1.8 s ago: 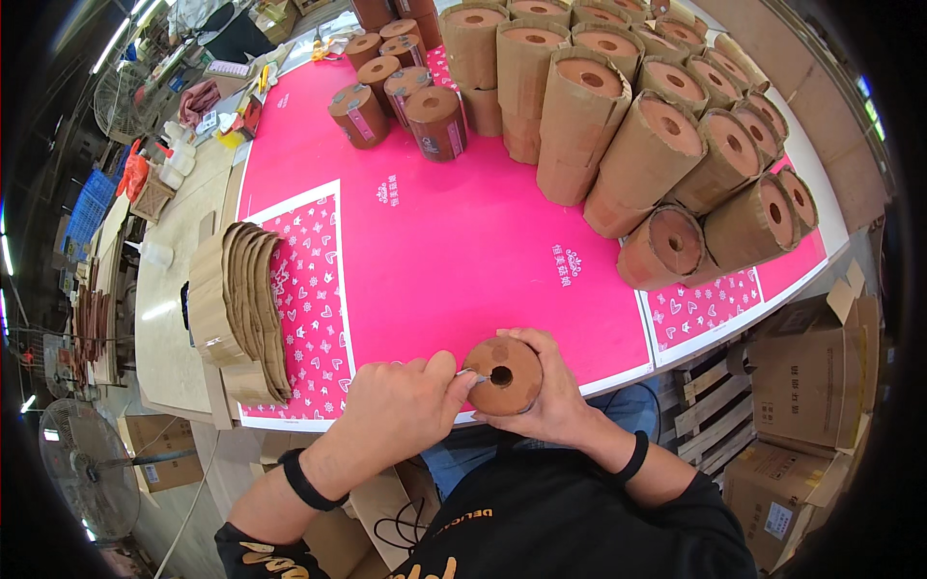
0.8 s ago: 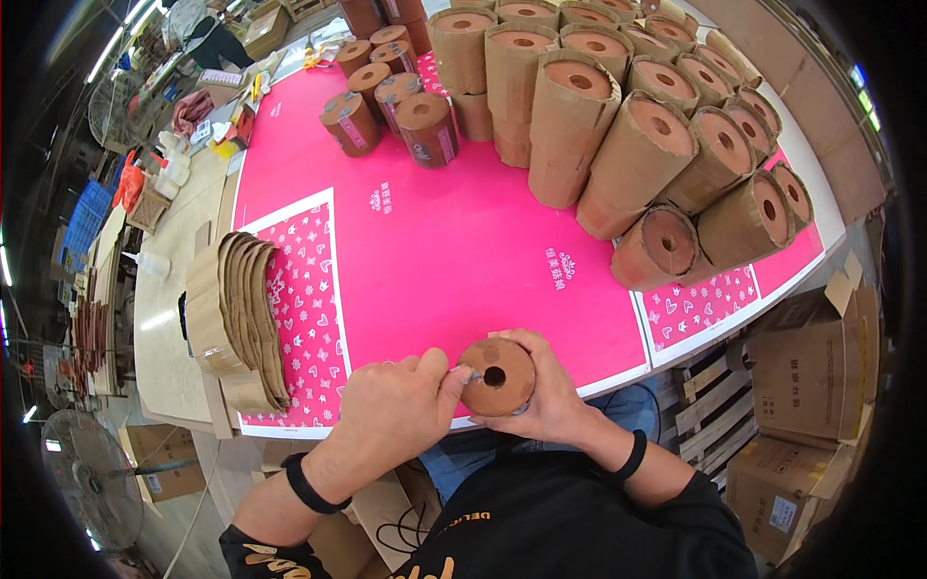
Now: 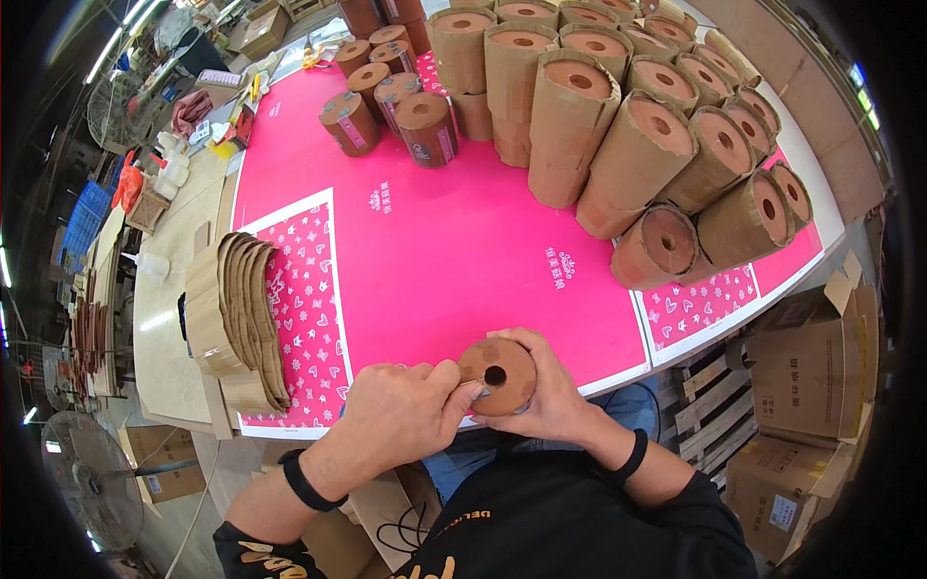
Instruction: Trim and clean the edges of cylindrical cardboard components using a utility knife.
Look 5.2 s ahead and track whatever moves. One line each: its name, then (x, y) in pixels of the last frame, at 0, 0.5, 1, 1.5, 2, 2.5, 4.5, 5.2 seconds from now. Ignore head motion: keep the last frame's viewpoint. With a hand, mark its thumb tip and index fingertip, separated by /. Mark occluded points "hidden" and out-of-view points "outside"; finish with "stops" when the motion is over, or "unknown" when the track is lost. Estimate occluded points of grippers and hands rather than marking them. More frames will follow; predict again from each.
blue utility knife: (475, 389) (476, 388) (475, 389) (452, 381) (458, 385) (454, 382) stops
brown cylinder with center hole: (495, 376) (495, 377) (492, 376) (483, 387) (481, 390) (475, 386) (488, 394) (486, 388)
left hand: (473, 387)/(438, 395) (471, 381)/(436, 388) (473, 385)/(436, 398) (452, 383)/(426, 397) (466, 394)/(435, 409) (461, 389)/(433, 408) (453, 385)/(421, 337) (458, 386)/(425, 322)
right hand: (479, 421)/(501, 334) (480, 420)/(502, 333) (467, 418)/(505, 335) (476, 420)/(506, 341) (471, 435)/(496, 350) (462, 424)/(500, 350) stops

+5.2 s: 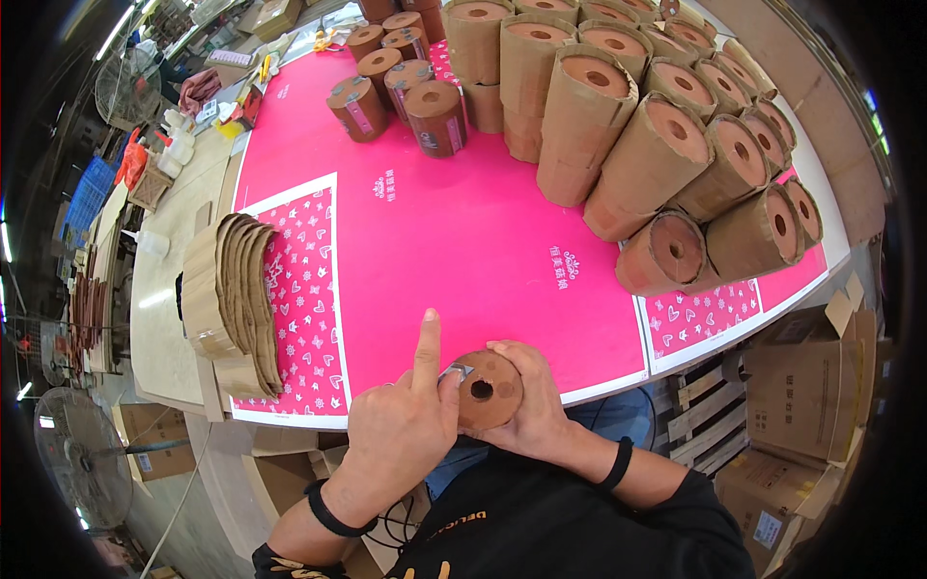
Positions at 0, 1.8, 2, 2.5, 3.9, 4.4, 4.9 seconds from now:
blue utility knife: (453, 372) (407, 338) (411, 310) (352, 202) (436, 353) (447, 367) (569, 328)
brown cylinder with center hole: (482, 389) (493, 397) (492, 350) (363, 165) (388, 101) stops
brown cylinder with metal strip: (662, 253) (662, 253) (662, 253) (662, 253) (565, 356) (559, 352) hidden
cardboard wrapper sleeve: (639, 266) (639, 266) (639, 266) (639, 266) (550, 388) (551, 350) hidden
left hand: (454, 382)/(423, 315) (498, 409)/(461, 340) (481, 362)/(450, 309) (402, 181)/(352, 177) (451, 368)/(439, 314) (454, 355)/(438, 305) (547, 344)/(545, 309)
right hand: (458, 425)/(500, 346) (475, 403)/(477, 360) (520, 395)/(534, 349) (646, 334)/(682, 297) (533, 401)/(585, 313) (548, 317)/(542, 288) (560, 350)/(578, 312)

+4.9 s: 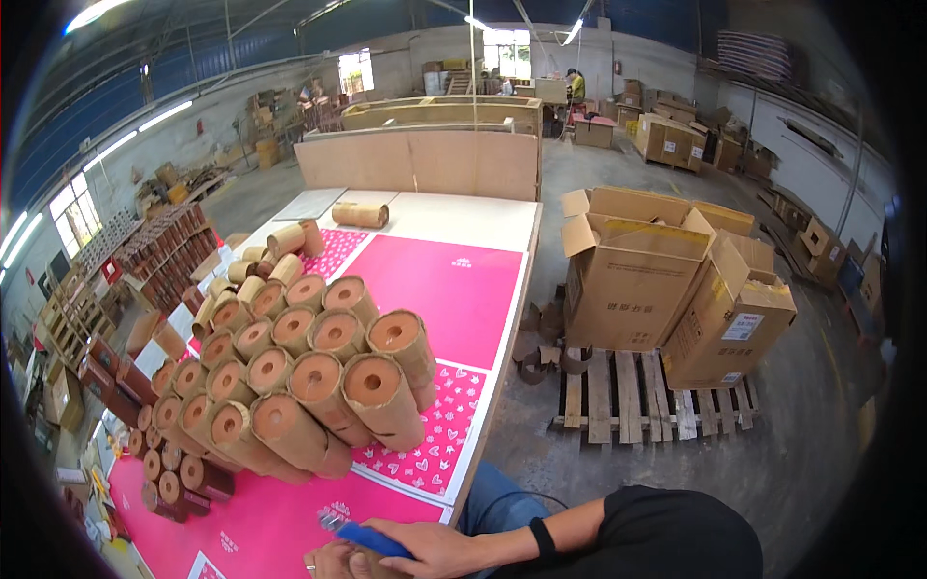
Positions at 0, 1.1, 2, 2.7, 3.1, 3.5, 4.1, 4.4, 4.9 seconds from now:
blue utility knife: (369, 538) (386, 555) (380, 571) (378, 577) (382, 578) outside (400, 513) (392, 506) (392, 506)
brown cylinder with metal strip: hidden outside outside outside outside outside outside outside (346, 561)
left hand: (366, 558)/(344, 544) (350, 576)/(321, 570) outside outside outside outside outside outside unknown
right hand: (378, 553)/(365, 526) (402, 556)/(380, 543) (399, 575)/(376, 565) (398, 578)/(377, 569) outside/(380, 572) outside (419, 519)/(393, 495) outside (369, 574)/(326, 526)

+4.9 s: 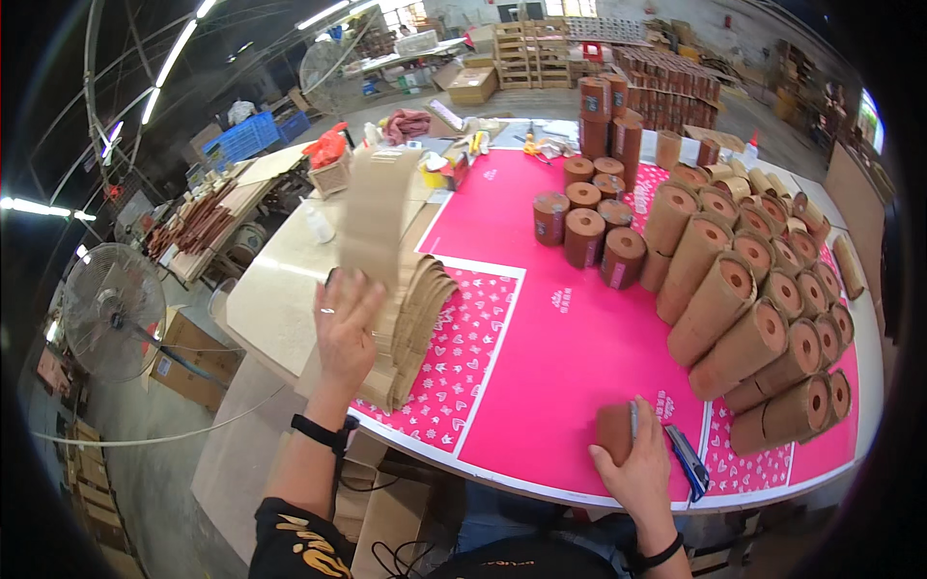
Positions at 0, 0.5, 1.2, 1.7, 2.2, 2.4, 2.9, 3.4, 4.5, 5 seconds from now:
brown cylinder with metal strip: (618, 433) (591, 452) (586, 446) (581, 441) (591, 448) (592, 440) (576, 427) (574, 394) (616, 208) hidden
cardboard wrapper sleeve: (377, 224) (383, 311) stops
left hand: (360, 318)/(376, 286) (571, 509)/(578, 413) (540, 403)/(593, 429) (555, 423)/(566, 410) (578, 458)/(573, 399) (574, 444)/(567, 390) (542, 412)/(563, 398) (565, 417)/(547, 345) (628, 212)/(615, 200) (760, 334)/(730, 277)
right hand: (596, 452)/(645, 401) (570, 493)/(640, 421) (587, 479)/(630, 417) (626, 459)/(632, 453) (619, 456)/(629, 445) (625, 458)/(633, 447) (614, 447)/(622, 441) (644, 502)/(643, 502) unknown

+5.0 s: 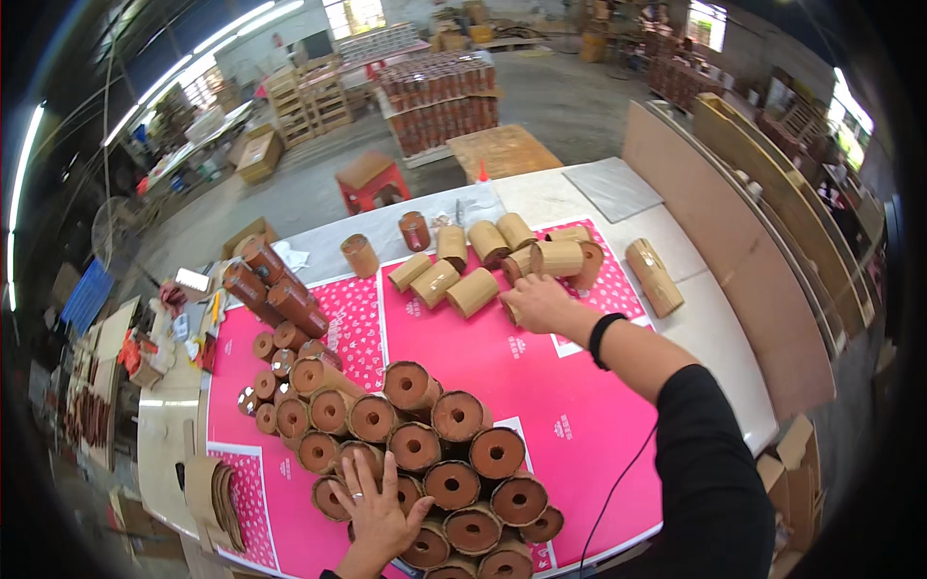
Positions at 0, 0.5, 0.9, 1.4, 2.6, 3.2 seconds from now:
short cardboard-wrapped cylinder: (472, 291) (471, 305) (618, 427) (334, 561) (325, 543) (325, 543)
short cardboard-wrapped cylinder: (524, 301) (532, 298) (538, 296) (530, 304) (379, 578) hidden
left hand: (429, 499)/(383, 457) (448, 508)/(398, 467) (463, 504)/(408, 456) (377, 572)/(271, 561) outside/(347, 559) (425, 562)/(381, 549)
right hand: (522, 312)/(510, 300) (480, 321)/(454, 299) (622, 457)/(628, 399) (533, 330)/(502, 298) (400, 507)/(350, 467) (519, 268)/(515, 262)

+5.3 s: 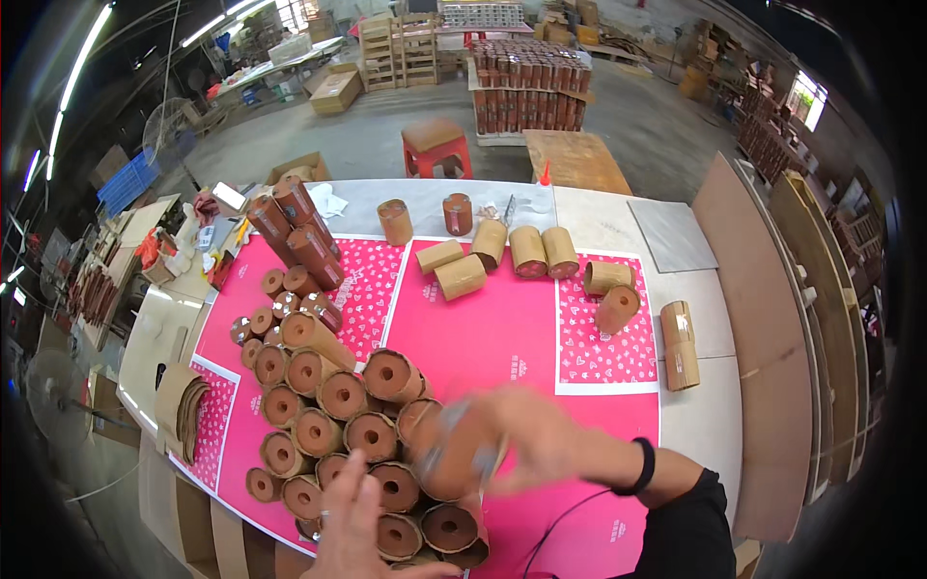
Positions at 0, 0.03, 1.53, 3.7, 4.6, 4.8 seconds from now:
short cardboard-wrapped cylinder: (458, 449) (432, 498) (329, 543) hidden (335, 505) (335, 505)
short cardboard-wrapped cylinder: (527, 252) (527, 252) (527, 252) (537, 271) (511, 575) (529, 577)
left hand: (433, 560)/(354, 471) (462, 564)/(384, 465) outside/(283, 519) outside outside/(495, 540) outside/(508, 547)
right hand: (484, 456)/(468, 410) (462, 501)/(432, 449) outside/(311, 511) (519, 277)/(541, 256) (521, 561)/(545, 534) (543, 557)/(566, 535)

